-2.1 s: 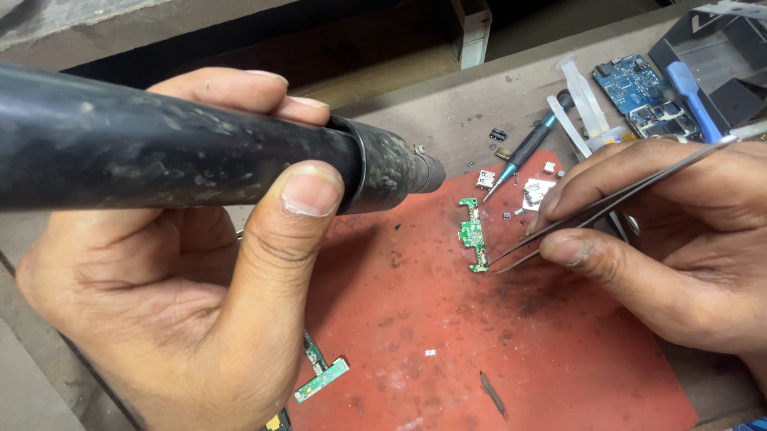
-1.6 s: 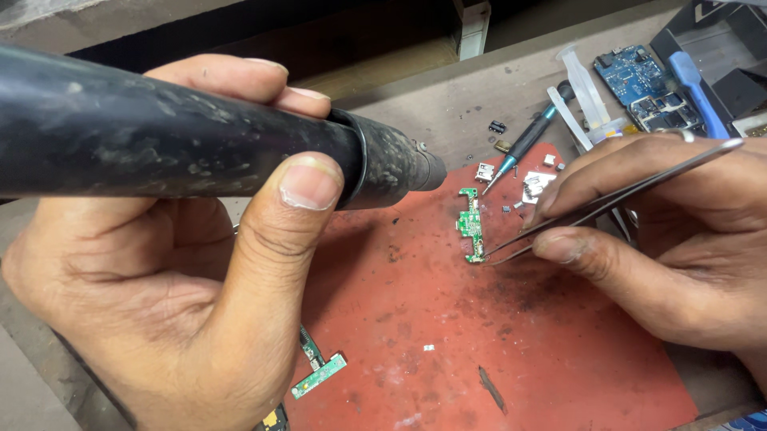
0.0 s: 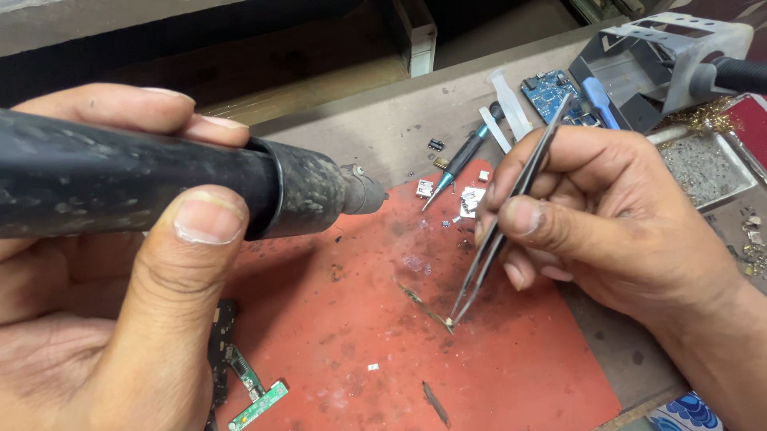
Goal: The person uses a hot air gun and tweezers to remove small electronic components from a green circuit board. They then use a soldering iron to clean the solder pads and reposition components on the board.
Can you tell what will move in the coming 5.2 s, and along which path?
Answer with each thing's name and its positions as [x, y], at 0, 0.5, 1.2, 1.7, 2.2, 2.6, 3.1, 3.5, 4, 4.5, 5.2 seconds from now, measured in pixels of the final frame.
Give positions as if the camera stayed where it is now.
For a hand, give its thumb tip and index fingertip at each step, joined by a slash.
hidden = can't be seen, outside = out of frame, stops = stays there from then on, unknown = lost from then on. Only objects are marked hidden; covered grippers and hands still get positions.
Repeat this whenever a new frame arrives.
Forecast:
black hot air gun: [146, 178] [151, 180] [156, 193] [158, 193] [158, 198] [167, 182] [164, 192] [171, 186] [171, 188] [183, 192] [169, 191]
metal tweezers: [513, 206] [541, 175] [529, 220] [535, 233] [553, 226] [561, 218] [565, 236] [581, 259] [575, 301] [569, 258] [582, 264]
small green circuit board with hooked ends: [425, 308] [434, 282] [437, 306] [437, 306] [437, 306] [437, 306] [437, 306] [437, 306] [437, 306] [440, 294] [431, 272]
left hand: [241, 176]/[163, 120] [241, 176]/[165, 107] [248, 183]/[174, 126] [253, 185]/[168, 127] [250, 183]/[169, 122] [252, 176]/[184, 126] [251, 187]/[190, 124] [253, 203]/[201, 155] [252, 208]/[202, 162] [257, 207]/[213, 164] [254, 207]/[205, 155]
right hand: [518, 212]/[506, 203] [534, 184]/[526, 175] [509, 261]/[507, 242] [497, 279]/[520, 258] [518, 266]/[521, 249] [522, 255]/[523, 234] [516, 273]/[520, 246] [515, 287]/[523, 259] [498, 315]/[514, 294] [499, 271]/[514, 247] [507, 261]/[524, 248]

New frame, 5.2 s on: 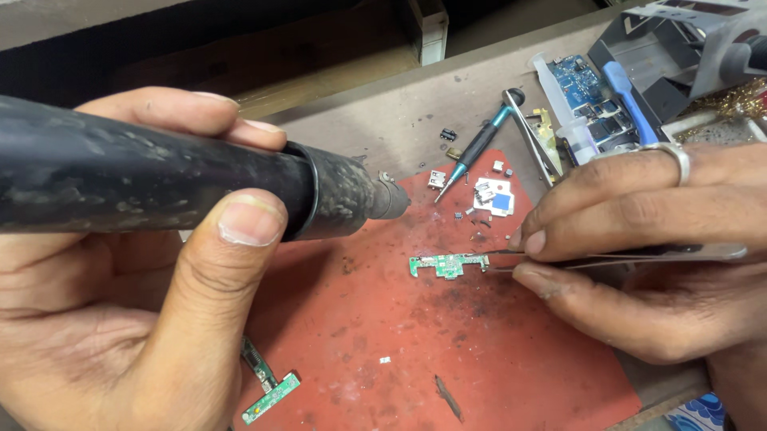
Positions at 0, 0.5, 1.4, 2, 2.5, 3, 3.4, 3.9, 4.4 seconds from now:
black hot air gun: [186, 181] [192, 180] [197, 182] [197, 184] [201, 184] [198, 183] [202, 184] stops
metal tweezers: [609, 257] [604, 268] [603, 247] [598, 254] [559, 180] [575, 189] [567, 245] [591, 274] [593, 290]
small green circuit board with hooked ends: [448, 265] [450, 264] [450, 264] [449, 264] [453, 284] [445, 290] [444, 289] [423, 271] [418, 269]
left hand: [272, 198]/[222, 143] [273, 199]/[223, 141] [274, 201]/[229, 157] [274, 204]/[222, 165] [279, 203]/[228, 161] [276, 204]/[225, 155] [281, 200]/[232, 161] stops
right hand: [528, 254]/[547, 241] [525, 264]/[532, 245] [520, 245]/[535, 227] [518, 255]/[534, 239] [523, 206]/[529, 168] [531, 228]/[536, 186] [524, 279]/[536, 249] [528, 287]/[542, 258] [519, 302]/[535, 286]

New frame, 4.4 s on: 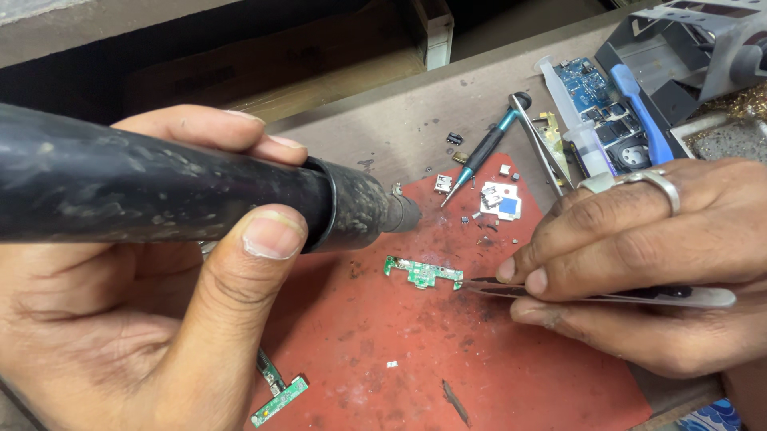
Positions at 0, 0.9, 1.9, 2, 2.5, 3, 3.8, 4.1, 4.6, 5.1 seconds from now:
black hot air gun: [210, 194] [190, 183] [193, 187] [194, 187] [202, 186] [207, 187] [209, 197] [201, 200] [187, 199] [181, 203]
metal tweezers: [598, 295] [596, 284] [623, 220] [623, 192] [605, 246] [546, 230] [625, 152] [616, 142] [606, 172] [613, 169]
small green circuit board with hooked ends: [423, 273] [428, 249] [450, 299] [456, 282] [455, 276] [448, 269] [441, 255] stops
small silver micro-USB connector: hidden hidden hidden hidden [448, 264] [443, 256] [437, 242] stops
left hand: [285, 211]/[241, 170] [273, 199]/[216, 142] [269, 207]/[223, 162] [271, 206]/[222, 166] [277, 204]/[229, 163] [281, 207]/[234, 169] [302, 217]/[257, 186] [310, 220]/[267, 194] [315, 221]/[268, 179] [311, 228]/[262, 180]
right hand: [524, 307]/[541, 291] [526, 296]/[543, 263] [560, 237]/[593, 211] [563, 209]/[590, 189] [535, 270]/[551, 233] [508, 265]/[512, 230] [563, 185]/[579, 151] [555, 167]/[575, 134] [546, 196]/[565, 167] [560, 193]/[590, 139]

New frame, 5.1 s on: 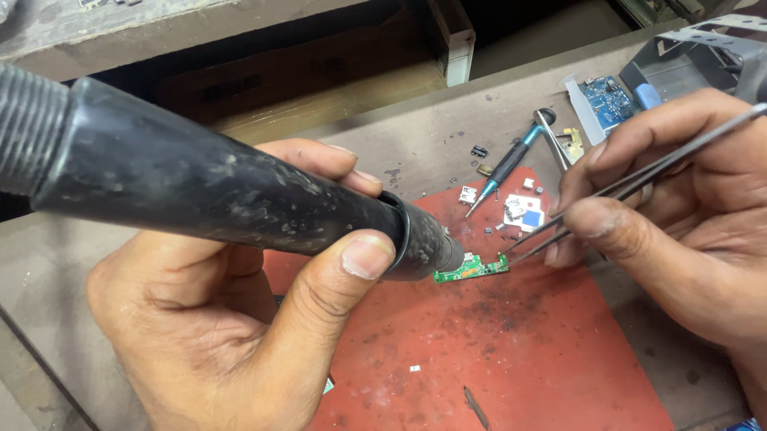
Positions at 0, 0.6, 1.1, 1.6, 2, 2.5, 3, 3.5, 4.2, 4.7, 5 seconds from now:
black hot air gun: [271, 205] [274, 200] [270, 198] [280, 205] [290, 198] [291, 199] [286, 202] [287, 202] [284, 208] [294, 209] [293, 207]
metal tweezers: [633, 186] [610, 179] [602, 194] [587, 190] [592, 183] [594, 182] [595, 182] [596, 182] [591, 192] stops
left hand: [376, 230]/[337, 187] [371, 228]/[339, 179] [371, 222]/[336, 174] [353, 227]/[319, 176] [356, 223]/[326, 194] [355, 230]/[323, 195] [357, 222]/[326, 182] [358, 225]/[332, 197] [361, 233]/[331, 190] [384, 233]/[345, 201] [385, 231]/[346, 199]
right hand: [583, 205]/[612, 157] [585, 196]/[618, 152] [567, 217]/[587, 187] [558, 214]/[575, 177] [557, 207]/[573, 168] [561, 203]/[576, 159] [561, 204]/[581, 159] [557, 205]/[574, 167] [551, 215]/[564, 187] stops

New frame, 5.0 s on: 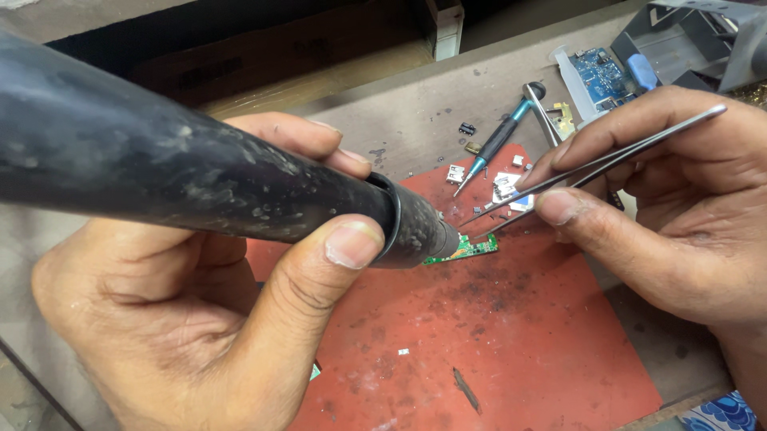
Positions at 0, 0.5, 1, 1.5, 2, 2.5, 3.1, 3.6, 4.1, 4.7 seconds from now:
metal tweezers: [594, 169] [601, 161] [603, 161] [605, 160] [604, 163] [607, 165] [592, 186] [586, 190] [587, 191] [593, 183]
left hand: [366, 215]/[321, 179] [365, 220]/[319, 178] [371, 221]/[325, 186] [373, 221]/[327, 189] [373, 220]/[326, 181] [366, 220]/[323, 173] [363, 213]/[322, 169] [364, 214]/[322, 174] [366, 213]/[321, 161] [363, 212]/[321, 165]
right hand: [553, 194]/[567, 163] [561, 184]/[576, 153] [562, 185]/[576, 150] [560, 184]/[579, 152] [561, 184]/[580, 151] [563, 187]/[580, 155] [555, 208]/[565, 175] [548, 210]/[558, 179] [554, 206]/[564, 182] [561, 199]/[572, 174]

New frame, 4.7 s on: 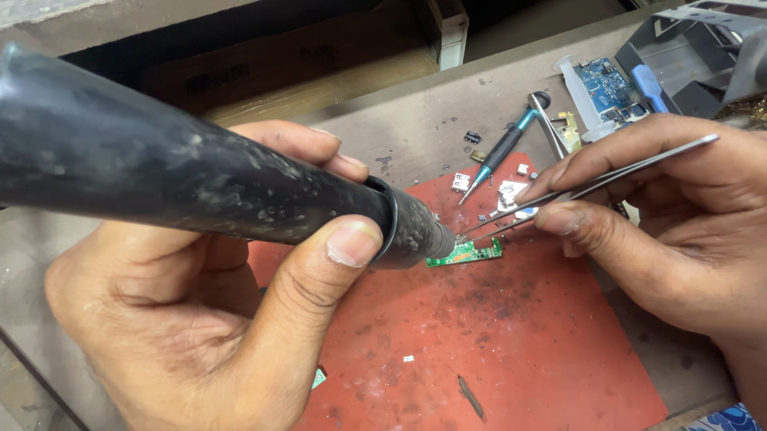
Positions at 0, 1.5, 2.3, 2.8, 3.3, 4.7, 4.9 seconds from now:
black hot air gun: [258, 192] [254, 191] [251, 190] [252, 193] [251, 196] [270, 206] [273, 207]
metal tweezers: [587, 187] [582, 172] [570, 157] [583, 148] [624, 130] [605, 181] [604, 181]
small silver micro-USB connector: [460, 238] [459, 236] [460, 233] [463, 213] stops
left hand: [362, 218]/[322, 173] [359, 214]/[321, 167] [356, 214]/[319, 169] [354, 215]/[317, 172] [360, 221]/[315, 168] [381, 228]/[332, 183] [381, 227]/[332, 182]
right hand: [558, 202]/[567, 178] [548, 195]/[557, 168] [550, 175]/[554, 151] [558, 167]/[567, 137] [591, 143]/[620, 108] [568, 200]/[566, 185] [565, 200]/[564, 185]

